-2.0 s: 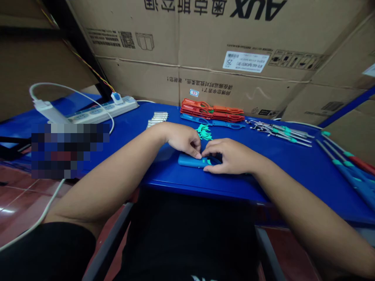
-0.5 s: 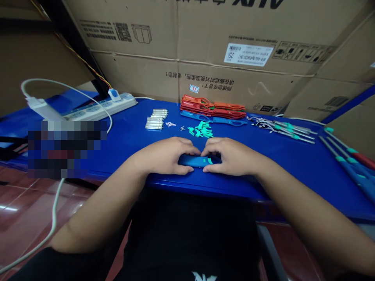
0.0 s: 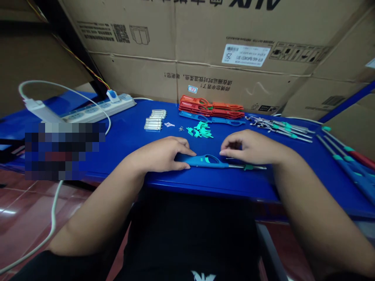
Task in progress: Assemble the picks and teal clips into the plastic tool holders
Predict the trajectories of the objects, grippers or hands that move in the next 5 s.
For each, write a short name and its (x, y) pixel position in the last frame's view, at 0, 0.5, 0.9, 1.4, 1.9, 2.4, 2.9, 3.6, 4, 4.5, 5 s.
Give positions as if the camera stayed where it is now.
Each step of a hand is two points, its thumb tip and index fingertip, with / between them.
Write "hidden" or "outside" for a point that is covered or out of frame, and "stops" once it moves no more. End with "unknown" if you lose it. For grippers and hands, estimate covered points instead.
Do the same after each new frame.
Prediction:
blue plastic cover shell: (199, 161) (201, 163) (202, 162) (199, 163) (195, 165) (196, 166) (198, 166) (196, 171) (194, 169) (199, 147) (204, 151)
blue holder base with metal rod and teal clips: (205, 166) (206, 168) hidden hidden hidden hidden hidden (202, 176) (199, 174) (202, 169) (205, 169)
left hand: (190, 167)/(199, 158) (195, 165)/(196, 161) (195, 164)/(199, 161) (189, 170)/(197, 158) (186, 171)/(194, 161) (185, 173)/(195, 166) (193, 172)/(198, 162) (184, 181)/(192, 169) (181, 178)/(190, 167) (184, 172)/(186, 144) (198, 177)/(203, 174)
right hand: (220, 157)/(220, 155) (225, 166)/(226, 169) (210, 171)/(202, 157) (209, 171)/(203, 156) (203, 171)/(197, 162) (203, 172)/(200, 164) (205, 174)/(202, 162) (204, 178)/(196, 160) (202, 176)/(194, 170) (208, 155)/(203, 146) (221, 173)/(214, 171)

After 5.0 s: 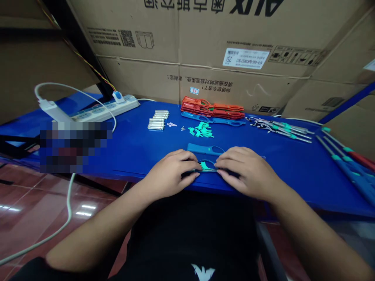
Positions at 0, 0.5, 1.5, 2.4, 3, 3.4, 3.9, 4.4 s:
blue plastic cover shell: (205, 149) (205, 149) (205, 149) (205, 149) (205, 149) (205, 149) (199, 159) (194, 166)
blue holder base with metal rod and teal clips: (206, 167) (205, 167) (203, 168) (202, 167) (202, 166) (204, 168) (200, 169) (199, 172)
left hand: (199, 174)/(204, 171) (198, 173)/(203, 171) (197, 173)/(199, 164) (199, 174)/(205, 163) (197, 165)/(202, 165) (192, 157)/(200, 155) (169, 134)/(173, 128) (189, 175)/(195, 161)
right hand: (220, 170)/(214, 168) (221, 176)/(213, 173) (211, 171)/(204, 167) (204, 168)/(208, 173) (201, 171)/(208, 174) (212, 154)/(209, 144) (209, 166)/(204, 157) (202, 173)/(197, 163)

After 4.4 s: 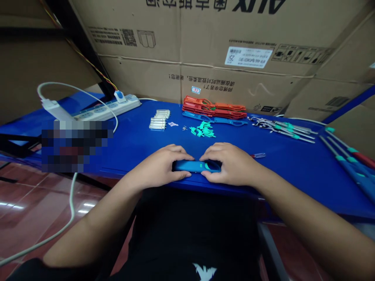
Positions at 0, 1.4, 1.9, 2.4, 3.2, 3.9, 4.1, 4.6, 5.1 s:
blue plastic cover shell: (196, 166) (197, 161) (197, 158) (196, 161) (203, 159) stops
blue holder base with metal rod and teal clips: (200, 173) (203, 167) (203, 167) (204, 167) stops
left hand: (190, 175)/(196, 161) (188, 171)/(198, 156) (190, 172)/(199, 153) (193, 168)/(202, 157) (193, 171)/(201, 164) (195, 175)/(204, 169) (196, 175)/(205, 169) (196, 175)/(205, 169) (195, 167)/(203, 160)
right hand: (204, 173)/(199, 163) (211, 168)/(205, 159) (211, 163)/(204, 152) (215, 169)/(216, 173) (218, 179)/(212, 173) (217, 177)/(211, 171) (215, 178)/(211, 171) (223, 173)/(218, 171) (219, 164)/(214, 158)

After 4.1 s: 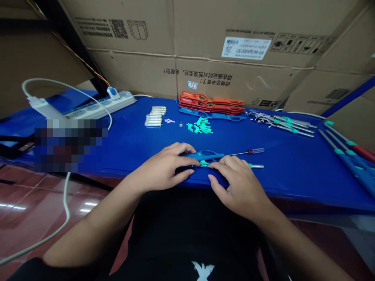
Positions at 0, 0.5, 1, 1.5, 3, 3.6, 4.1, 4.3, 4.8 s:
blue plastic cover shell: (200, 155) (201, 156) (201, 156) (197, 153) (181, 142) stops
left hand: (193, 172)/(202, 167) (193, 172)/(202, 166) (192, 164)/(200, 157) (191, 159)/(194, 143) (195, 163)/(199, 162) stops
right hand: (212, 175)/(208, 168) (221, 170)/(215, 168) (216, 161)/(211, 155) (209, 159)/(199, 150) (216, 166)/(211, 168) (215, 169)/(206, 168) (217, 170)/(211, 169) stops

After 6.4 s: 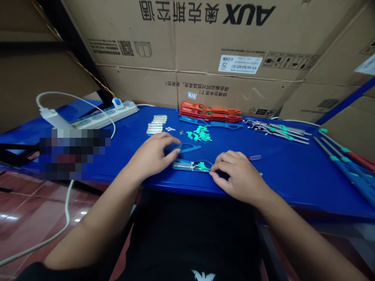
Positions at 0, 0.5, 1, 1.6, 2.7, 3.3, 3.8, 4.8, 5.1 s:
blue plastic cover shell: (180, 148) (181, 146) (181, 146) (181, 146) (174, 147) (195, 162) (192, 161) (193, 163) (194, 164)
left hand: (180, 151)/(182, 145) (199, 166)/(201, 163) (198, 165)/(201, 162) (199, 163)/(202, 162) (170, 153)/(168, 148) (187, 169)/(188, 162) (184, 167)/(188, 160) (187, 171)/(190, 162) (188, 171)/(191, 163)
right hand: (213, 171)/(212, 174) (214, 170)/(214, 172) (211, 172)/(203, 170) (210, 174)/(202, 172) (210, 171)/(204, 172) (211, 170)/(210, 173) (212, 170)/(207, 156) (210, 170)/(205, 162) (208, 169)/(201, 160)

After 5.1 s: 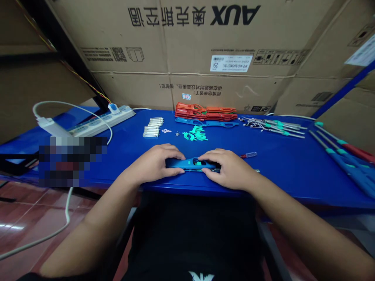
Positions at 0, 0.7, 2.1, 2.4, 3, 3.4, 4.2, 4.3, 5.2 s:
blue plastic cover shell: (189, 164) (199, 160) (193, 163) (194, 162) (196, 165) (196, 167) (194, 167) stops
left hand: (184, 171)/(187, 163) (193, 168)/(197, 156) (185, 172)/(190, 159) (186, 169)/(190, 159) (186, 173)/(191, 160) (187, 176)/(193, 162) stops
right hand: (204, 168)/(196, 160) (210, 168)/(201, 154) (219, 163)/(215, 160) (220, 165)/(213, 159) (221, 168)/(212, 166) (221, 172)/(213, 171) (213, 173)/(206, 160) (208, 175)/(201, 160) (197, 176)/(191, 165)

